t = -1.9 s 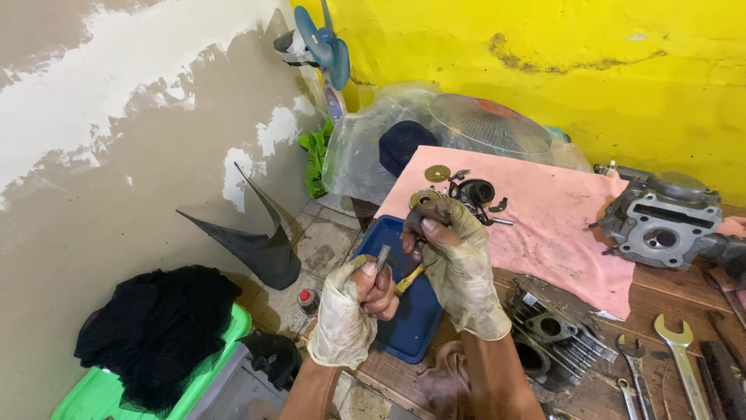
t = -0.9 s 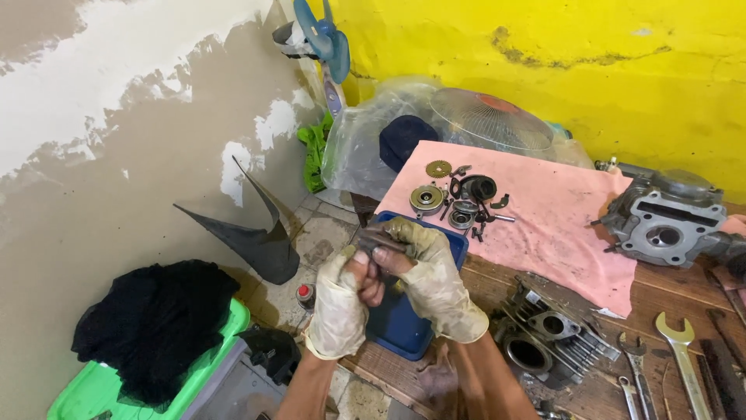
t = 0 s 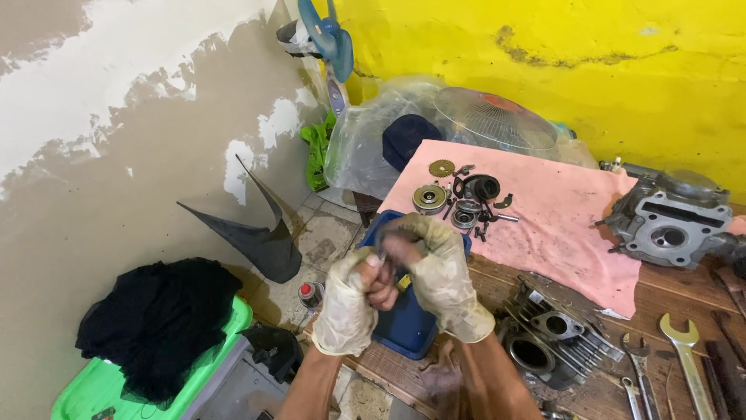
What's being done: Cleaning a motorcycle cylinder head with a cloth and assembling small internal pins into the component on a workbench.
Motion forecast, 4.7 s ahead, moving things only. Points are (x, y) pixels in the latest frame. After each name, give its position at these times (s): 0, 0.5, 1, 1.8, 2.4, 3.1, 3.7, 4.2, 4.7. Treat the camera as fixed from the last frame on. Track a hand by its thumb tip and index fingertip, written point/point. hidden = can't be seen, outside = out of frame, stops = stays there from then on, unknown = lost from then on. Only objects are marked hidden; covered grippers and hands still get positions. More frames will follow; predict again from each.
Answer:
small steel pin: (381, 258) (374, 253) (390, 254) (370, 244) (371, 243) (372, 247) (390, 251) (391, 247) (387, 237)
dark folded sandpaper piece: (394, 237) (388, 238) (404, 223) (388, 235) (392, 236) (393, 238) (407, 224) (406, 220) (404, 233)
left hand: (376, 256)/(370, 286) (373, 249)/(368, 282) (386, 252)/(385, 276) (372, 248)/(368, 280) (372, 247)/(367, 273) (372, 257)/(363, 276) (386, 250)/(392, 269) (387, 250)/(393, 263) (381, 251)/(388, 268)
right hand: (385, 242)/(385, 230) (383, 240)/(379, 229) (388, 236)/(386, 238) (381, 241)/(378, 228) (387, 235)/(380, 231) (386, 242)/(382, 233) (396, 224)/(394, 232) (393, 222)/(391, 228) (392, 236)/(383, 226)

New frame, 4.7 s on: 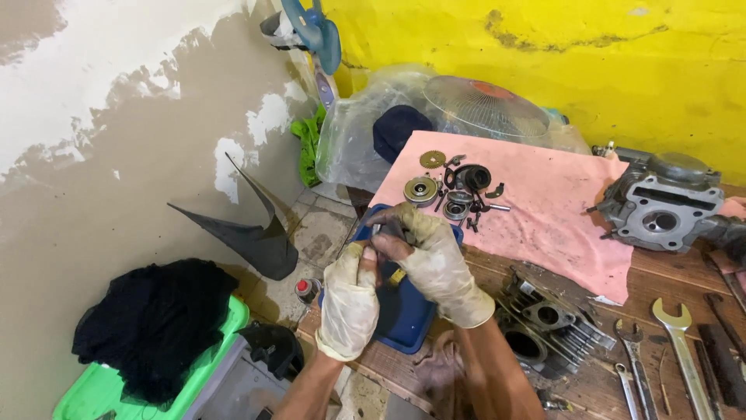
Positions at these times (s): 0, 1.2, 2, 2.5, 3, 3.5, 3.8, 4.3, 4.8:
small steel pin: (374, 234) (383, 252) (390, 251) (379, 253) (380, 248) (381, 255) (378, 252) (362, 249) (373, 258)
dark folded sandpaper piece: (390, 230) (397, 226) (394, 232) (388, 237) (410, 223) (396, 234) (396, 241) (400, 223) (388, 239)
left hand: (369, 249)/(377, 266) (382, 256)/(386, 278) (385, 259)/(392, 287) (376, 255)/(374, 280) (374, 260)/(382, 279) (381, 259)/(382, 284) (371, 262)/(360, 292) (358, 259)/(366, 280) (371, 262)/(372, 288)
right hand: (378, 234)/(369, 224) (382, 230)/(382, 233) (389, 220)/(386, 234) (379, 226)/(382, 235) (413, 215)/(405, 208) (386, 239)/(389, 236) (386, 249)/(379, 238) (389, 233)/(389, 220) (373, 243)/(375, 249)

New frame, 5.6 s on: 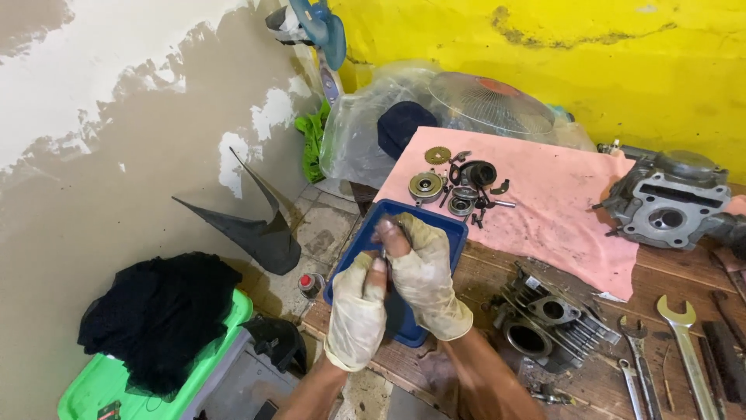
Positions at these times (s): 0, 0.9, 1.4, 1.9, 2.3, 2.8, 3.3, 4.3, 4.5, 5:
small steel pin: (384, 252) (358, 242) (376, 251) (369, 236) (361, 245) (378, 256) (378, 247) (374, 254) (370, 249) (367, 247)
left hand: (371, 258)/(381, 284) (360, 254)/(369, 276) (370, 262)/(376, 283) (368, 259)/(374, 281) (361, 255)/(360, 277) (376, 271)/(378, 295) (376, 265)/(381, 265) (369, 263)/(374, 273) (367, 263)/(372, 266) (363, 272)/(362, 263)
right hand: (382, 226)/(370, 237) (366, 246)/(357, 228) (372, 230)/(371, 242) (371, 240)/(362, 231) (367, 244)/(358, 233) (377, 226)/(369, 245) (383, 227)/(371, 233) (374, 234)/(370, 240) (373, 228)/(367, 238) (368, 242)/(363, 240)

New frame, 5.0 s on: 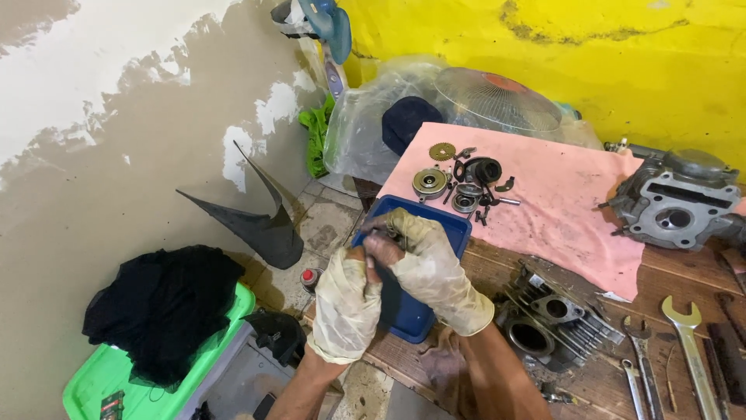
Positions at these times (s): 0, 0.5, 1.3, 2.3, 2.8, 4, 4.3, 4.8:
small steel pin: (371, 241) (375, 249) (373, 253) (373, 251) (380, 253) (405, 291) (398, 304) (397, 328)
dark folded sandpaper piece: (386, 236) (384, 247) (388, 238) (393, 235) (393, 244) (410, 294) (412, 304) (427, 322)
left hand: (366, 267)/(365, 258) (372, 282)/(368, 255) (374, 256)/(372, 280) (365, 260)/(365, 285) (376, 263)/(378, 282) (395, 302)/(402, 301) (402, 307)/(404, 306) (395, 339)/(397, 320)
right hand: (371, 236)/(367, 235) (379, 222)/(373, 241) (378, 235)/(370, 239) (398, 214)/(375, 222) (389, 222)/(390, 222) (397, 300)/(394, 289) (409, 310)/(406, 289) (459, 326)/(444, 313)

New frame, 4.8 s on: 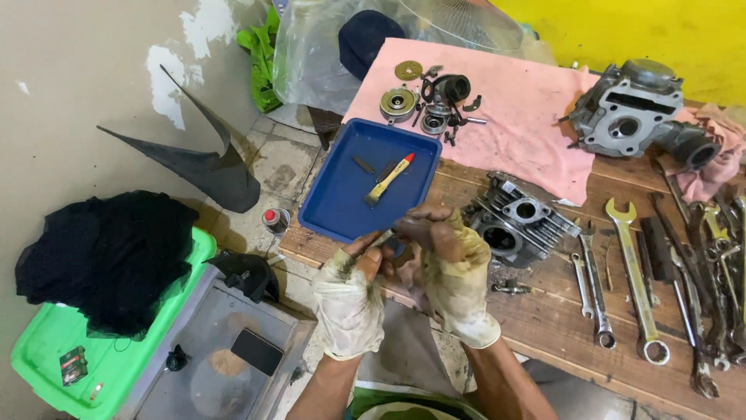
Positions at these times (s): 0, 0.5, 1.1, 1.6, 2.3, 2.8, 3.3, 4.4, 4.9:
small steel pin: (380, 240) (453, 325) hidden hidden (491, 349) (491, 349) (480, 356) (490, 347) (502, 354)
dark folded sandpaper piece: (414, 228) (482, 314) (502, 347) (509, 343) (507, 340) (511, 331) (501, 345) (502, 347) (519, 348)
left hand: (379, 250)/(379, 234) (443, 329)/(452, 334) (499, 345)/(493, 369) (470, 381)/(471, 398) (490, 350)/(483, 366) (494, 357)/(489, 373) (472, 368)/(475, 363) (484, 354)/(479, 365) (493, 363)/(483, 372)
right hand: (445, 226)/(429, 218) (468, 318)/(473, 308) (501, 371)/(502, 335) (511, 358)/(506, 328) (502, 351)/(505, 320) (513, 341)/(507, 315) (506, 350)/(503, 325) (505, 351)/(502, 326) (520, 347)/(526, 326)

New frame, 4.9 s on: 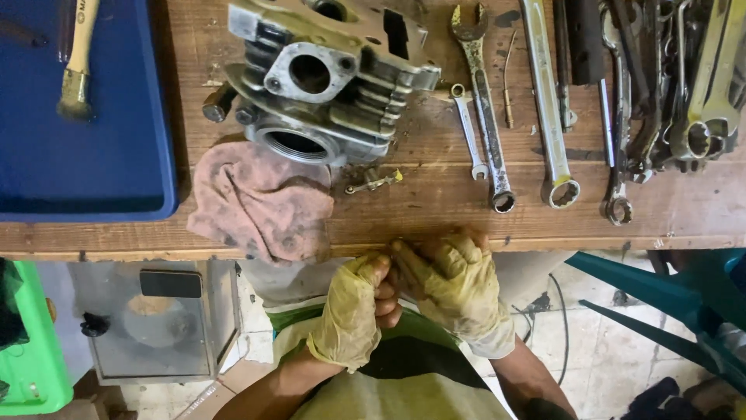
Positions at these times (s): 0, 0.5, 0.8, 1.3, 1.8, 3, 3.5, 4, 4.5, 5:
dark folded sandpaper piece: (397, 268) (406, 267) (407, 264) (402, 263) (408, 264) (409, 267) (404, 275) (406, 273) (403, 271) (421, 264)
left hand: (381, 270)/(373, 283) (384, 271)/(383, 287) (385, 272)/(377, 288) (376, 269)/(371, 285) (390, 275)/(375, 288) (389, 268)/(377, 287) (385, 268)/(374, 291) (392, 268)/(376, 288) (391, 272)/(388, 286) (394, 271)/(388, 292)
right hand: (401, 258)/(401, 240) (406, 267)/(401, 240) (415, 266)/(401, 239) (410, 267)/(396, 240) (410, 275)/(406, 240) (426, 282)/(407, 242) (421, 290)/(405, 247) (421, 289)/(404, 246) (418, 287)/(405, 237) (425, 271)/(423, 218)

